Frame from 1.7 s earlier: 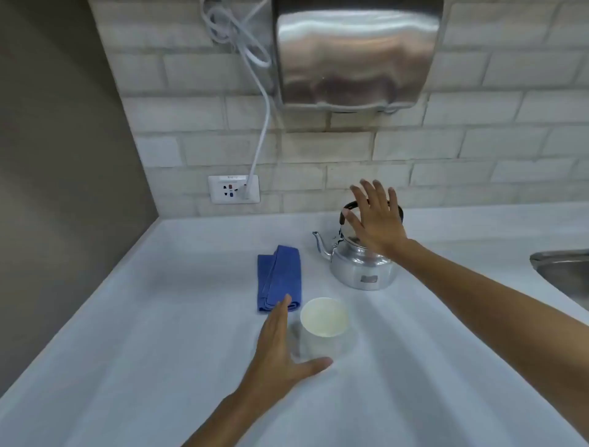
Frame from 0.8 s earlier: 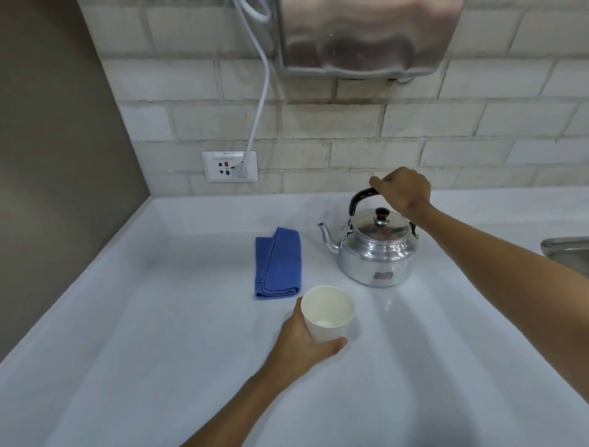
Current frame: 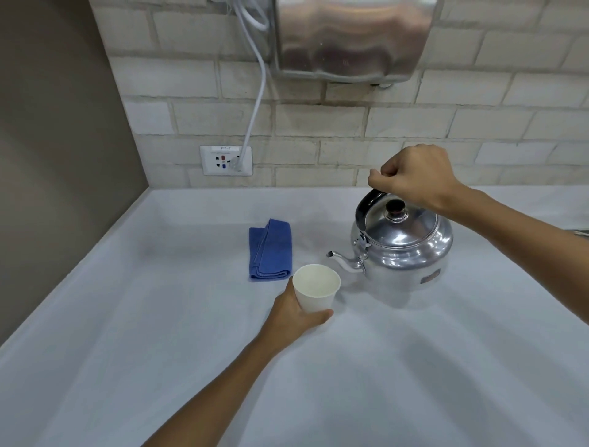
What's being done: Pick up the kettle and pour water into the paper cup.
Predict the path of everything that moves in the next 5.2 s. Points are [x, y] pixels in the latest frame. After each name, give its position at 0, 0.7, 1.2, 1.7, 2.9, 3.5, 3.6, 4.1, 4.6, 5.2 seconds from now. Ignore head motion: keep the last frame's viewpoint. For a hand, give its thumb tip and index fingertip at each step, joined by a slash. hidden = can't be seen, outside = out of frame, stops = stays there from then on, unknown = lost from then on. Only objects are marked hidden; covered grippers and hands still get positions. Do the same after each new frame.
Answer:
silver kettle with black handle: [401, 244] [406, 240] [399, 237] [401, 236] [409, 236] [410, 238] stops
right hand: [376, 171]/[410, 178] [375, 169]/[407, 173] [365, 169]/[398, 173] [364, 169]/[398, 175] [371, 167]/[404, 175] [371, 169]/[403, 179] [371, 169]/[404, 180] stops

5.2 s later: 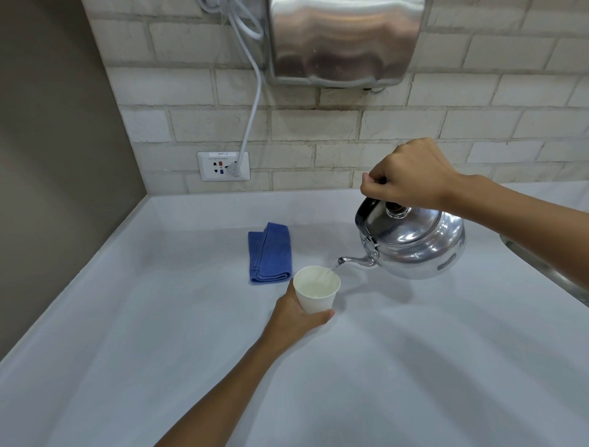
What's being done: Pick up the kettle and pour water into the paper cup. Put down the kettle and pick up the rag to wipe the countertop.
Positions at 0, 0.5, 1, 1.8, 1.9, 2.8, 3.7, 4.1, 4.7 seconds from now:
silver kettle with black handle: [410, 237] [410, 237] [409, 238] [395, 242] [394, 240] [384, 237] [346, 229] stops
left hand: [334, 312]/[310, 278] [333, 312]/[310, 279] [333, 312]/[310, 278] [333, 313]/[312, 280] [333, 313]/[312, 279] [334, 314]/[313, 280] [335, 314]/[316, 283] [335, 314]/[316, 283] [260, 266]/[253, 243]
right hand: [370, 173]/[403, 181] [368, 174]/[400, 184] [367, 173]/[398, 183] [358, 182]/[388, 191] [357, 181]/[387, 191] [365, 167]/[388, 175] [344, 172]/[356, 179] [348, 167]/[353, 179] [362, 298]/[367, 277]

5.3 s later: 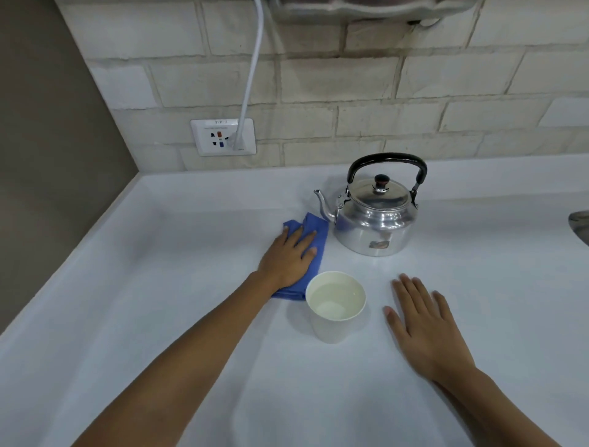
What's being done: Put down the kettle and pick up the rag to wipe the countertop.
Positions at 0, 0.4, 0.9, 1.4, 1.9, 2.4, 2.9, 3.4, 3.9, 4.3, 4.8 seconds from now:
folded blue rag: [298, 257] [251, 299] [244, 382] [253, 443] outside outside outside outside [420, 394] [411, 339] [384, 319]
left hand: [311, 249]/[311, 228] [265, 285]/[266, 255] [259, 360]/[260, 321] [267, 411]/[267, 363] [298, 443]/[300, 388] [373, 423]/[359, 369] [260, 342]/[246, 308] [265, 336]/[251, 303] stops
right hand: [391, 309]/[398, 276] [389, 308]/[397, 278] [389, 309]/[396, 280] [388, 310]/[397, 282] [390, 312]/[399, 282] [389, 310]/[398, 281] [332, 417]/[353, 360] [418, 421]/[406, 381] [402, 378]/[389, 339] [389, 325]/[381, 291] [358, 311]/[345, 284]

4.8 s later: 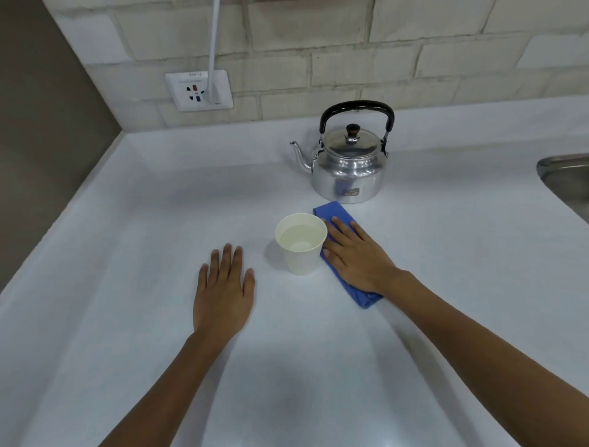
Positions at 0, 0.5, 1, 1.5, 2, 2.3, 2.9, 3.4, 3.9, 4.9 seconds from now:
folded blue rag: [348, 254] [362, 262] [385, 281] [384, 298] [371, 348] [370, 342] [243, 367] [241, 332] [257, 247] [264, 195]
left hand: [246, 271]/[234, 244] [246, 272]/[234, 244] [247, 271]/[234, 243] [246, 270]/[234, 245] [305, 308]/[317, 289] [401, 309]/[378, 269] [268, 335]/[257, 295] [260, 303]/[259, 270] [275, 228]/[278, 206] [279, 178]/[277, 163]
right hand: [328, 250]/[318, 227] [346, 255]/[335, 231] [372, 272]/[366, 244] [364, 284]/[367, 255] [403, 262]/[406, 236] [382, 252]/[378, 230] [377, 255]/[375, 233] [377, 255]/[374, 231] [372, 253]/[372, 229] [372, 253]/[374, 226]

